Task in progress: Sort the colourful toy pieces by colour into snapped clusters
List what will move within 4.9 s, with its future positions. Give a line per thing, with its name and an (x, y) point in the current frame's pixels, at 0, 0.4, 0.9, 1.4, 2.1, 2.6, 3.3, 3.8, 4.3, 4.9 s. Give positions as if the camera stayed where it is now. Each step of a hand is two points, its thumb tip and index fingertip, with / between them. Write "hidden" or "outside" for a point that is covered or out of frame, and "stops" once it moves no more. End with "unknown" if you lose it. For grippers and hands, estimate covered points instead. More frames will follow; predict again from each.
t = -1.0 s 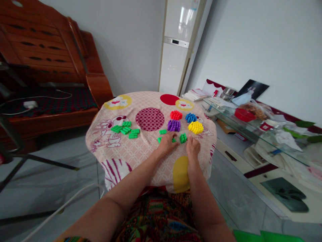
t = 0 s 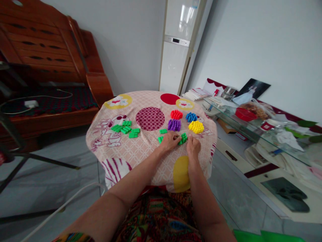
green toy piece: (133, 135) (133, 135) (133, 135) (133, 135) (133, 135) (133, 135) (138, 139) (141, 143) stops
green toy piece: (136, 130) (136, 130) (136, 130) (136, 130) (136, 130) (136, 130) (136, 130) (148, 135) (149, 137) (149, 137)
green toy piece: hidden hidden hidden hidden hidden hidden hidden (148, 129) (150, 131) (176, 137)
left hand: (180, 137)/(180, 138) (179, 136)/(181, 137) (178, 139)/(181, 135) (176, 138)/(180, 137) (179, 140)/(181, 133) (184, 143)/(183, 134) (136, 120)/(134, 115) (145, 129)/(145, 128) (149, 131)/(148, 129) (176, 142)/(175, 137)

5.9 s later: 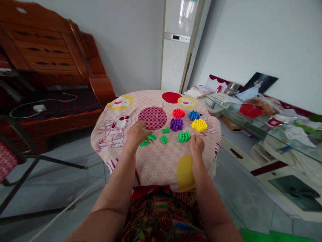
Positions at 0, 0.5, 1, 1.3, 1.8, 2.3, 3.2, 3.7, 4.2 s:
green toy piece: (142, 133) (142, 133) (142, 133) (142, 133) (142, 133) (144, 132) (179, 135) (178, 136) hidden
green toy piece: (139, 135) (138, 134) (186, 139) (189, 139) (185, 140) hidden hidden hidden hidden
left hand: (151, 132)/(146, 125) (139, 137)/(140, 134) (183, 143)/(185, 140) (186, 142)/(186, 141) (183, 143)/(183, 139) (146, 133)/(148, 131) (179, 139)/(180, 133) (162, 129)/(164, 126) (165, 131)/(165, 129)

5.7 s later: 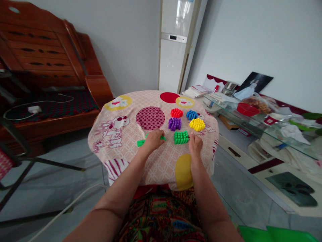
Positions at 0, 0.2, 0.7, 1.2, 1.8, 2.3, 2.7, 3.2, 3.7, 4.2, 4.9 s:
green toy piece: (163, 138) (163, 136) (167, 128) (180, 132) hidden hidden hidden hidden hidden hidden hidden
green toy piece: (140, 143) (140, 143) (140, 143) (140, 143) (140, 143) (143, 142) (177, 141) (181, 141) hidden hidden hidden
green toy piece: (147, 136) (147, 136) (147, 136) (147, 136) (147, 136) (147, 136) (147, 136) (147, 136) (151, 137) (172, 134) (173, 136)
left hand: (162, 141)/(163, 138) (162, 138)/(165, 134) (167, 130)/(169, 129) (179, 129)/(181, 130) (153, 129)/(154, 129) (145, 142)/(146, 141) (176, 144)/(176, 143) (182, 144)/(182, 141) (148, 139)/(151, 136) (171, 139)/(172, 135) (174, 144)/(176, 134)

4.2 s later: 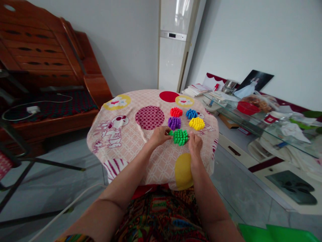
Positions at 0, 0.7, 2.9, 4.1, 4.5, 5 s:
purple toy piece cluster: (174, 123) (174, 123) (174, 123) (153, 119) (151, 117) (151, 117)
yellow toy piece cluster: (197, 124) (197, 124) (197, 124) (158, 120) (155, 124) (151, 123)
green toy piece cluster: (181, 137) (181, 137) (181, 137) (181, 137) (181, 137) (158, 123)
right hand: (193, 132)/(188, 137) (192, 132)/(187, 139) (210, 124)/(212, 124) (160, 119)/(157, 114) (186, 137)/(188, 126) (155, 127)/(152, 114)

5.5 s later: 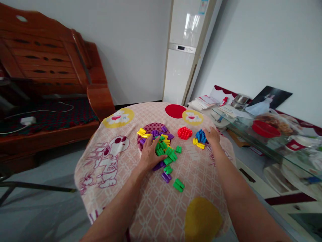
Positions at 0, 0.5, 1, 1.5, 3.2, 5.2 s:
purple toy piece cluster: (155, 139) (157, 166) stops
green toy piece cluster: (166, 152) (168, 158) stops
red toy piece cluster: (185, 133) (170, 135) (170, 142) (172, 139) (174, 142) (174, 142)
blue toy piece cluster: (201, 136) (182, 144) (180, 152) (179, 150) (183, 151) (183, 151)
left hand: (165, 155)/(160, 137) (159, 138)/(157, 129) (176, 128)/(178, 124) (135, 133)/(135, 130) (131, 134)/(133, 131) (118, 138)/(121, 133)
right hand: (200, 129)/(201, 128) (171, 136)/(169, 133) (185, 138)/(182, 134) (181, 139)/(178, 136) (211, 133)/(214, 131) (225, 147)/(224, 148)

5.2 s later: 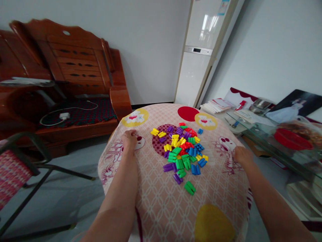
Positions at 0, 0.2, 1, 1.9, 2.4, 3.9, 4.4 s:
yellow toy piece cluster: (176, 141) (176, 141) (176, 141) (176, 141) (176, 141) (156, 139) (156, 138)
green toy piece cluster: (181, 161) (181, 161) (181, 161) (181, 161) (181, 161) (179, 168) (159, 161)
red toy piece cluster: (187, 144) (187, 144) (187, 144) (187, 144) (187, 144) (173, 153) (174, 147)
blue toy piece cluster: (195, 154) (195, 154) (195, 154) (195, 154) (195, 154) (166, 151) (168, 145)
left hand: (134, 136)/(137, 132) (137, 136)/(139, 132) (140, 134)/(140, 132) stops
right hand: (241, 156)/(240, 156) (250, 159)/(248, 161) (236, 158)/(234, 155) unknown

